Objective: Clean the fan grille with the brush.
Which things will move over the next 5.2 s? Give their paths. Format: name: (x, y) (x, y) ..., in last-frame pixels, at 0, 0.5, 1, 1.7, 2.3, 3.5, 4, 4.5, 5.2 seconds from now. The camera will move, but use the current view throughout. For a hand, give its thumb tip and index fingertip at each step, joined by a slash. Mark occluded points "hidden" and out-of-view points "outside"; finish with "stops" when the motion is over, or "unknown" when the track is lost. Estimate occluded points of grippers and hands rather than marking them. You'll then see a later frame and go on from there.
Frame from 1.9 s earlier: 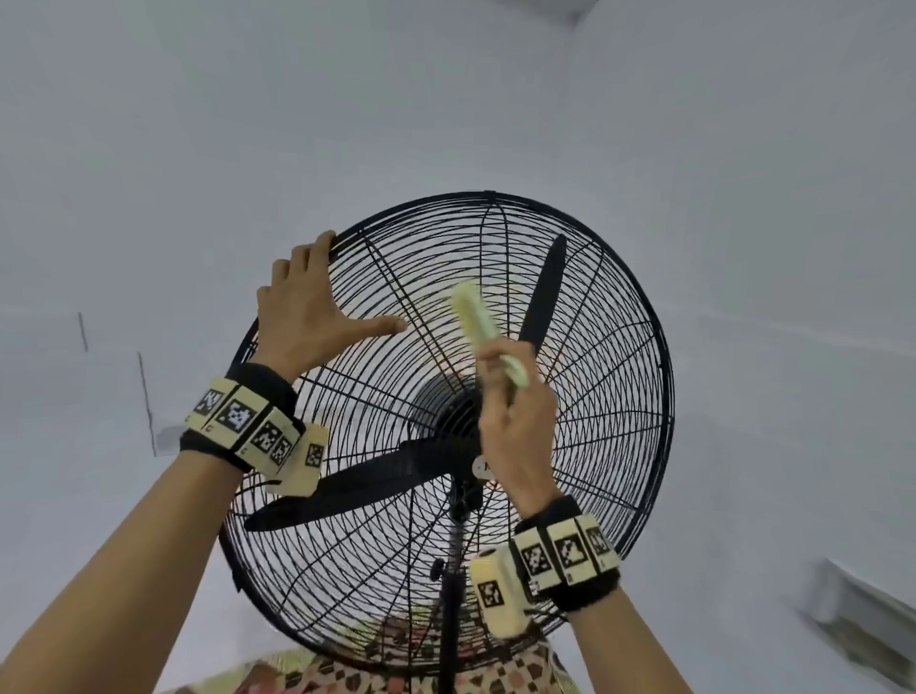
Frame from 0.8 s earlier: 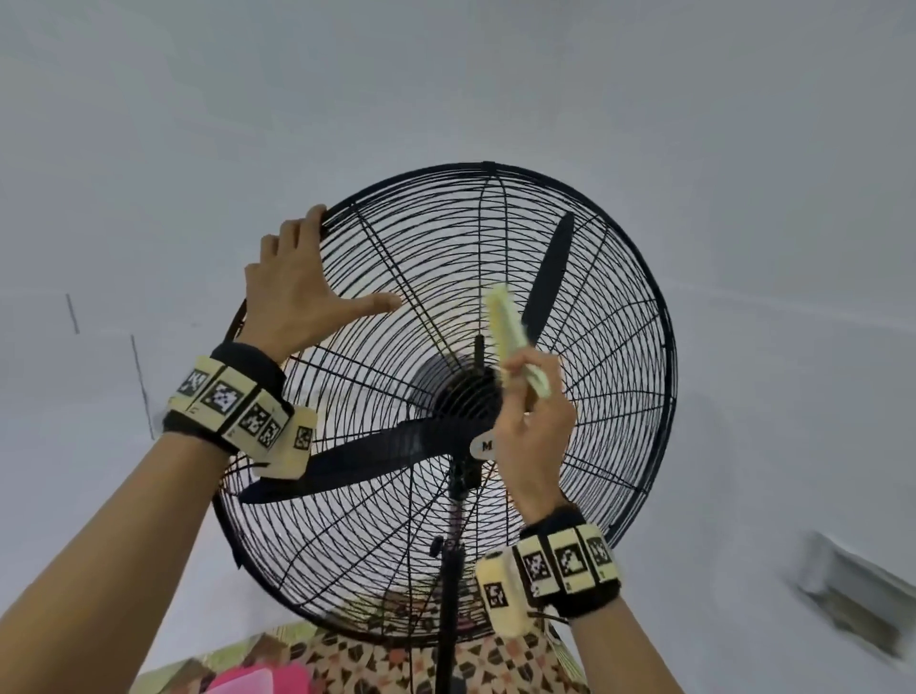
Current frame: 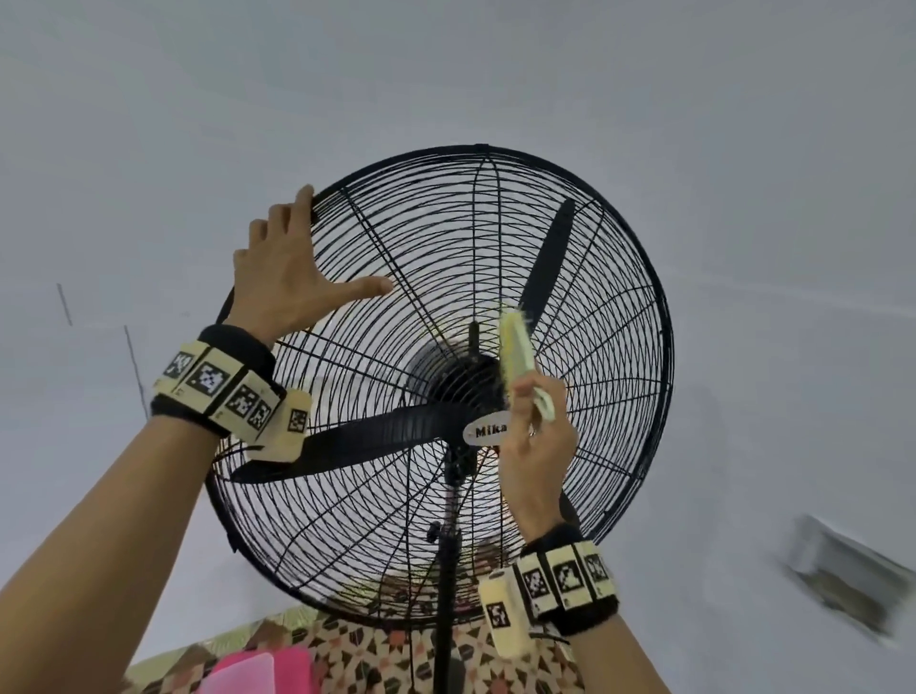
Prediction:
pale green brush with yellow bristles: (518, 353) (472, 395) (513, 392) (451, 288) (378, 182) (395, 202) (381, 206) (446, 280) (459, 329)
black pedestal fan with wire grille: (445, 389) (441, 386) (446, 385) (449, 392) (452, 404) (465, 401) (459, 400) stops
right hand: (514, 390)/(507, 385) (489, 434)/(480, 430) (511, 429)/(505, 424) (464, 290)/(457, 286) (344, 102)/(348, 106) (403, 175)/(403, 161) (398, 204)/(397, 190) (441, 243)/(414, 215) (453, 295)/(433, 275)

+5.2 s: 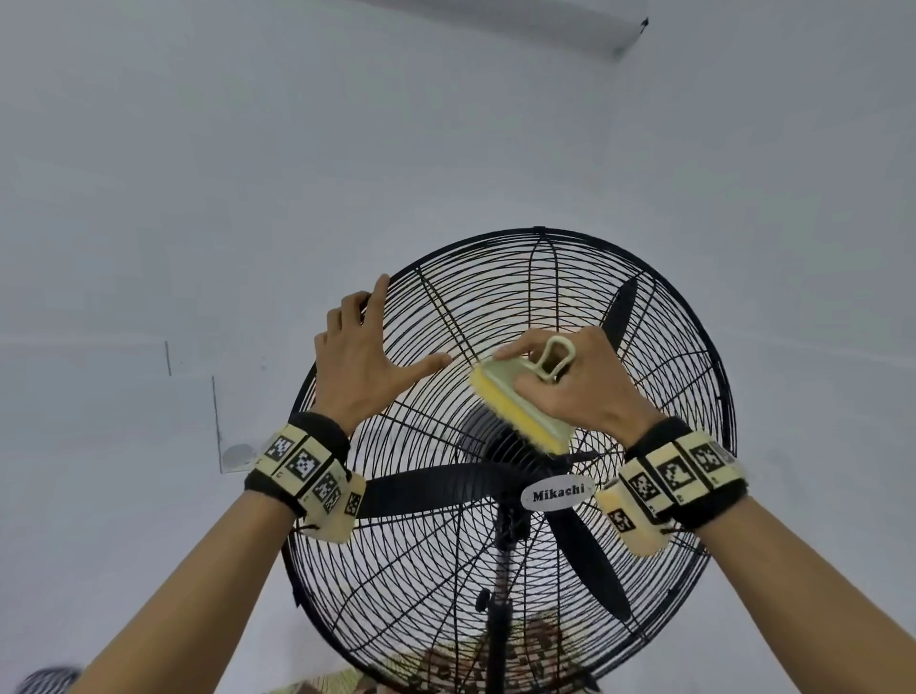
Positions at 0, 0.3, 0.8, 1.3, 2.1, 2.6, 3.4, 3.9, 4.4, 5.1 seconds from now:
pale green brush with yellow bristles: (518, 398) (517, 406) (557, 438) (544, 446) (562, 481) (568, 494) (413, 239) (363, 250) (341, 307) (411, 278)
black pedestal fan with wire grille: (512, 467) (513, 467) (512, 465) (513, 466) (510, 460) (508, 463) (507, 474) (494, 476) stops
left hand: (448, 353)/(381, 279) (448, 353)/(381, 280) (450, 353)/(381, 279) (453, 355)/(384, 280) (451, 353)/(383, 280) (453, 354)/(383, 280) (395, 402)/(325, 334) (368, 437)/(326, 389) (371, 430)/(331, 391) (377, 434)/(332, 390)
right hand: (512, 366)/(494, 347) (528, 395)/(510, 366) (569, 412)/(550, 388) (561, 455)/(545, 425) (571, 490)/(556, 458) (575, 487)/(557, 454) (404, 234)/(420, 226) (383, 275)/(359, 234) (365, 339)/(334, 301) (426, 305)/(419, 276)

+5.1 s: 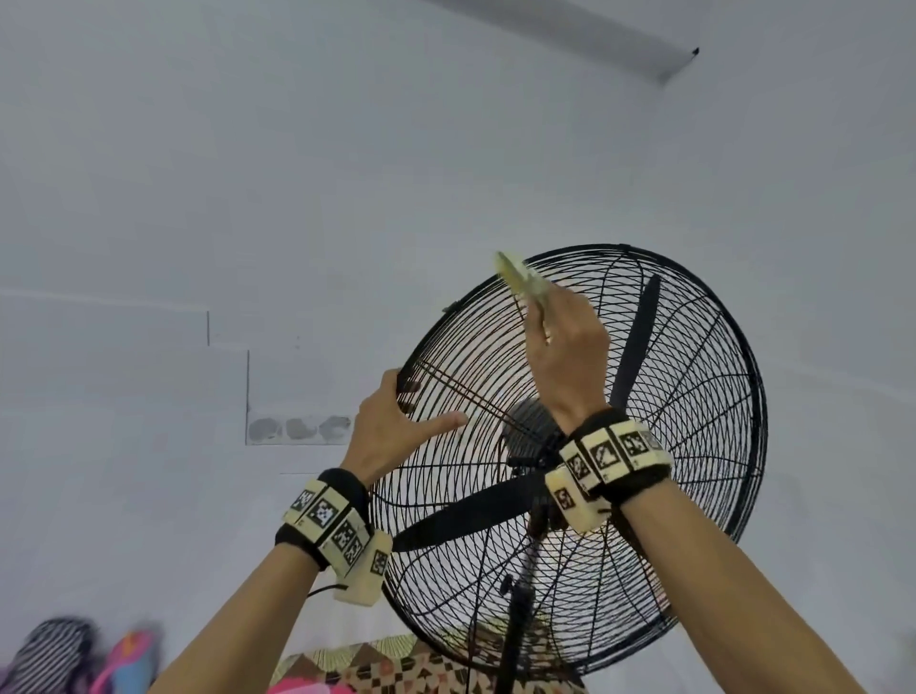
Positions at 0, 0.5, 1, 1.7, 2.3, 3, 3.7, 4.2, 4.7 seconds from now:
pale green brush with yellow bristles: (520, 280) (478, 316) (446, 392) (468, 378) (561, 371) (567, 391) (545, 433) (613, 421) (565, 458)
left hand: (468, 416)/(418, 373) (471, 416)/(420, 374) (459, 413)/(420, 373) (474, 414)/(421, 367) (469, 418)/(417, 350) (481, 402)/(423, 344) (488, 384)/(433, 333) stops
right hand: (530, 306)/(527, 279) (494, 350)/(483, 318) (484, 423)/(452, 391) (507, 409)/(488, 365) (574, 408)/(580, 372) (580, 417)/(590, 379) (566, 464)/(566, 423) (615, 462)/(628, 425) (588, 493)/(586, 453)

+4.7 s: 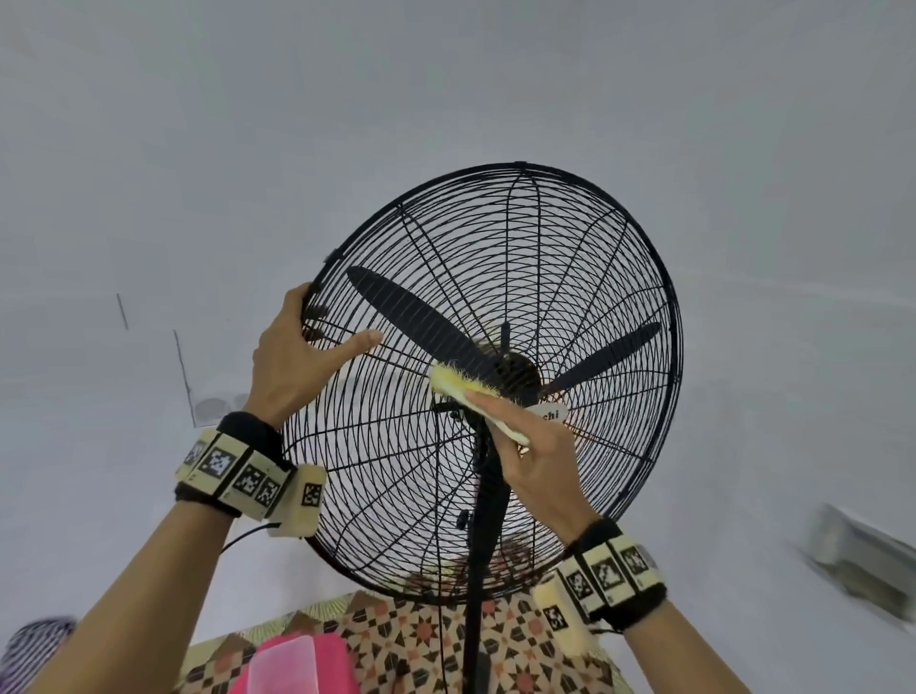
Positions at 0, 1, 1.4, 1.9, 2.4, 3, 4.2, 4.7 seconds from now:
pale green brush with yellow bristles: (468, 393) (502, 418) (502, 428) (540, 412) (484, 422) (323, 318) (393, 350) (365, 357)
left hand: (376, 330)/(320, 285) (376, 331)/(320, 287) (376, 330)/(320, 287) (382, 333)/(323, 290) (376, 336)/(318, 292) (351, 389)/(305, 351) stops
right hand: (496, 425)/(486, 386) (527, 452)/(520, 417) (528, 462)/(520, 426) (549, 452)/(550, 413) (506, 445)/(500, 410) (281, 267)/(293, 261) (368, 318)/(365, 305) (401, 381)/(370, 345)

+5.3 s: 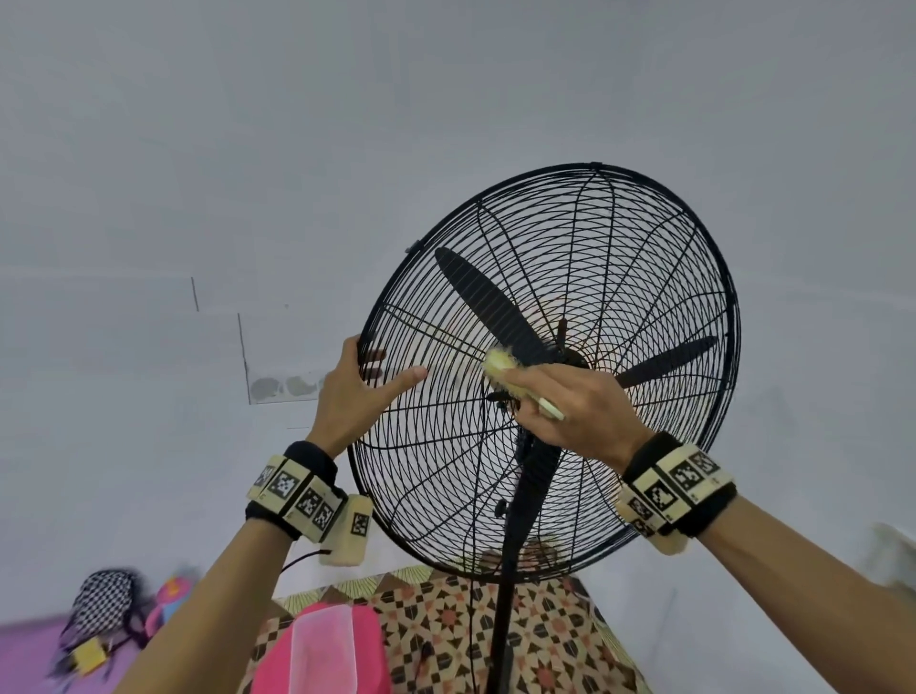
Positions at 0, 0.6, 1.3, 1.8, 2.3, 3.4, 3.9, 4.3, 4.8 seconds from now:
pale green brush with yellow bristles: (511, 376) (544, 392) (535, 393) (559, 403) (586, 411) (628, 284) (560, 217) (541, 205) (540, 203)
black pedestal fan with wire grille: (545, 373) (542, 370) (544, 368) (547, 362) (553, 360) (540, 374) (532, 372) stops
left hand: (420, 368)/(377, 335) (422, 366)/(379, 335) (422, 370)/(381, 340) (422, 372)/(383, 343) (425, 371)/(383, 341) (417, 384)/(378, 355) (403, 359)/(376, 349) (397, 328)/(374, 327) (401, 323)/(375, 323)
right hand: (519, 400)/(504, 369) (553, 417)/(542, 390) (555, 435)/(544, 403) (588, 455)/(565, 419) (600, 459)/(586, 421) (622, 331)/(639, 292) (544, 261)/(551, 216) (530, 251)/(527, 205) (527, 250)/(522, 200)

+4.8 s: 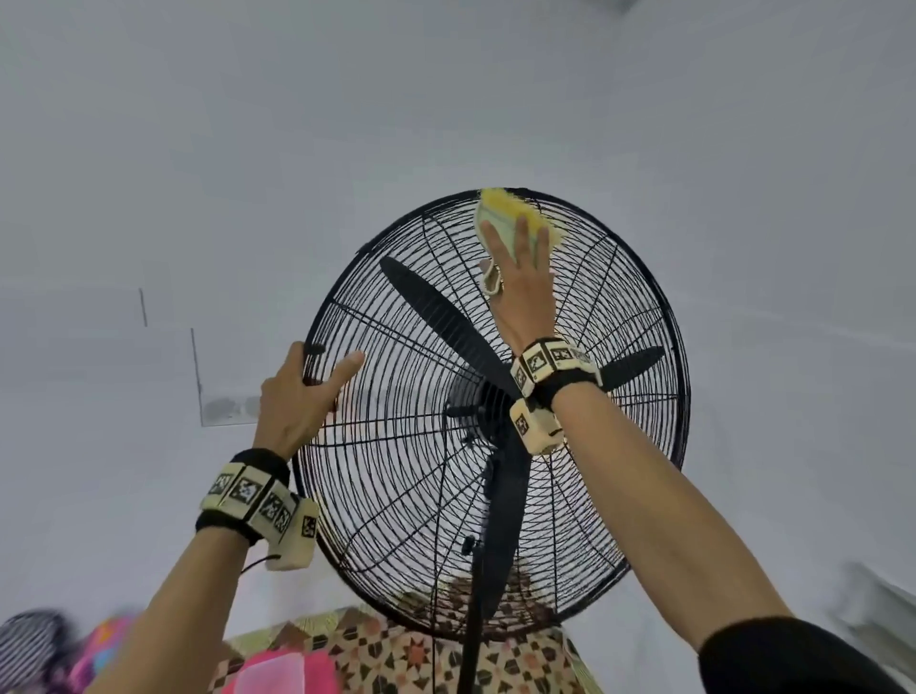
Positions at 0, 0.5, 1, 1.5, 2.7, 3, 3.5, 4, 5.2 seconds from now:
pale green brush with yellow bristles: (510, 227) (430, 259) (283, 382) (280, 478) (309, 437) (335, 480) (365, 388) (437, 348) (424, 381)
black pedestal fan with wire grille: (494, 414) (494, 414) (485, 410) (487, 409) (501, 406) (508, 405) (514, 403) (514, 402) (504, 401)
left hand: (352, 355)/(327, 352) (349, 463)/(330, 435) (372, 481)/(339, 447) (369, 486)/(344, 455) (367, 486)/(350, 460) (367, 484)/(351, 457) (368, 491)/(348, 463) (351, 442)/(339, 414) (350, 353)/(348, 355)
right hand: (496, 276)/(490, 224) (448, 302)/(439, 254) (294, 403)/(296, 394) (319, 474)/(282, 453) (351, 442)/(325, 424) (373, 476)/(345, 470) (400, 394)/(383, 377) (459, 383)/(450, 350) (452, 415)/(438, 379)

